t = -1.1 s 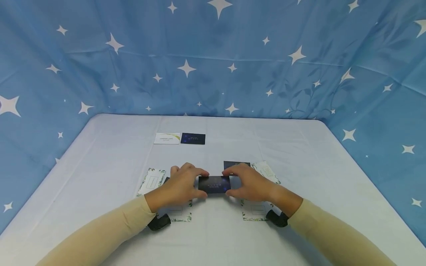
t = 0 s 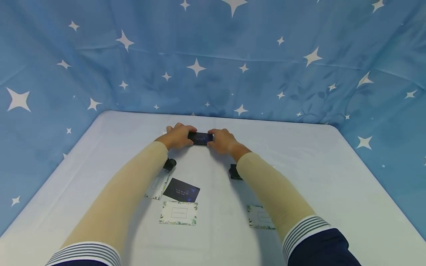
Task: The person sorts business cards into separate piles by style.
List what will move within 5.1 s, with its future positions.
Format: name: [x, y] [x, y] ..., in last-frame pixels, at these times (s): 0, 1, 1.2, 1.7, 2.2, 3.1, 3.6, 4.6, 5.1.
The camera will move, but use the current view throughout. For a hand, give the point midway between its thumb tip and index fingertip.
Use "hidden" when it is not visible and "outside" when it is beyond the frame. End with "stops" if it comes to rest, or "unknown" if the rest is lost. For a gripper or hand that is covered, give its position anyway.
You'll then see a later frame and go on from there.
dark navy business card: [181, 191] [181, 191] [181, 191] [181, 191] [183, 196] [193, 189] [195, 187] [198, 139] [200, 139]
left hand: [198, 137] [196, 138] [197, 138] [189, 153] [179, 185] [187, 184] [188, 181] [196, 138] [196, 138]
right hand: [210, 137] [210, 139] [210, 139] [209, 152] [198, 192] [207, 187] [209, 182] [211, 140] [212, 139]

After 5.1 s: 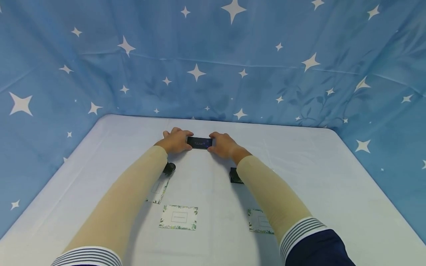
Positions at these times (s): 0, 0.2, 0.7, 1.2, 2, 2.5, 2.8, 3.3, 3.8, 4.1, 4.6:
dark business card with QR code: [234, 175] [234, 175] [234, 175] [234, 175] [251, 179] [253, 179] [247, 174] [215, 149] [202, 142] stops
left hand: [196, 141] [196, 141] [196, 142] [201, 140] [239, 173] [239, 174] [234, 168] [206, 146] [197, 140] stops
right hand: [211, 143] [212, 143] [211, 141] [213, 141] [255, 175] [257, 176] [251, 169] [223, 147] [213, 141] stops

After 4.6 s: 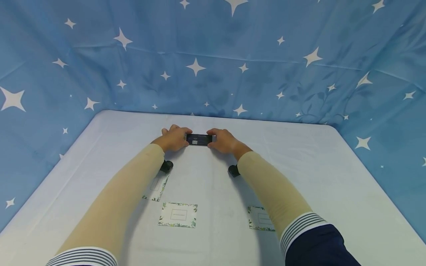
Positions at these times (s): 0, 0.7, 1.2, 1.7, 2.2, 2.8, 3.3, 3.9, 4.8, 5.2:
dark business card with QR code: [200, 140] [208, 145] stops
white leaf-bordered business card: [280, 190] [280, 190] [280, 190] [270, 178] [257, 175] [245, 155] [228, 142] stops
left hand: [194, 138] [204, 139] [242, 159] [251, 166] [257, 173] [239, 152] [224, 141] [222, 140] [237, 165] [246, 201]
right hand: [210, 139] [222, 137] [266, 167] [274, 177] [262, 175] [256, 155] [238, 140] [236, 140] [247, 169] [262, 212]

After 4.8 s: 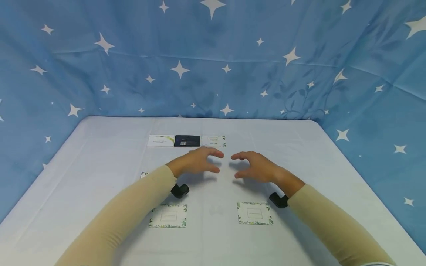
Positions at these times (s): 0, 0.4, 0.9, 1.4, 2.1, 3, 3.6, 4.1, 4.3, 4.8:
white leaf-bordered business card: [254, 214] [254, 214] [253, 211] [246, 199] [221, 151] [213, 141] stops
left hand: [225, 163] [235, 197] [239, 206] [239, 201] [215, 152] [209, 141] [210, 140] [209, 139] [208, 138] [196, 151]
right hand: [235, 167] [250, 206] [258, 210] [252, 200] [232, 151] [222, 140] [222, 141] [222, 140] [219, 139] [206, 151]

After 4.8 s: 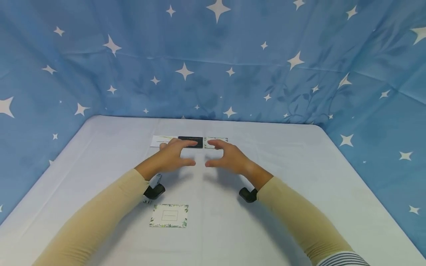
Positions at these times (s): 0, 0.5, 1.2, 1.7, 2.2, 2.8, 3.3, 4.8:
white leaf-bordered business card: [169, 216] [169, 216] [173, 210] [174, 212] [176, 205] [203, 171] [218, 144] [216, 143]
left hand: [199, 153] [177, 183] [167, 212] [167, 214] [169, 210] [196, 170] [214, 144] [211, 139]
right hand: [209, 153] [189, 197] [189, 214] [191, 211] [193, 204] [220, 171] [232, 144] [229, 142]

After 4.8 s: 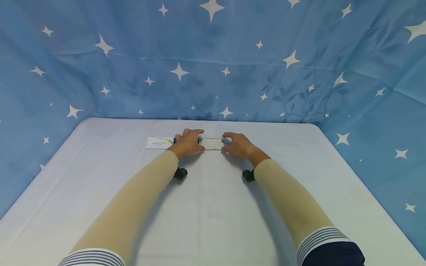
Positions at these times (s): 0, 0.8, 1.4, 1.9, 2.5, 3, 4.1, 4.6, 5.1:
white leaf-bordered business card: [129, 204] [129, 204] [134, 204] [153, 192] [155, 192] [156, 191] [195, 154] [208, 144] [209, 142]
left hand: [207, 140] [149, 171] [148, 182] [156, 180] [159, 182] [160, 183] [194, 150] [204, 143] [207, 142]
right hand: [225, 142] [187, 174] [154, 197] [174, 179] [176, 184] [180, 181] [214, 151] [223, 142] [225, 141]

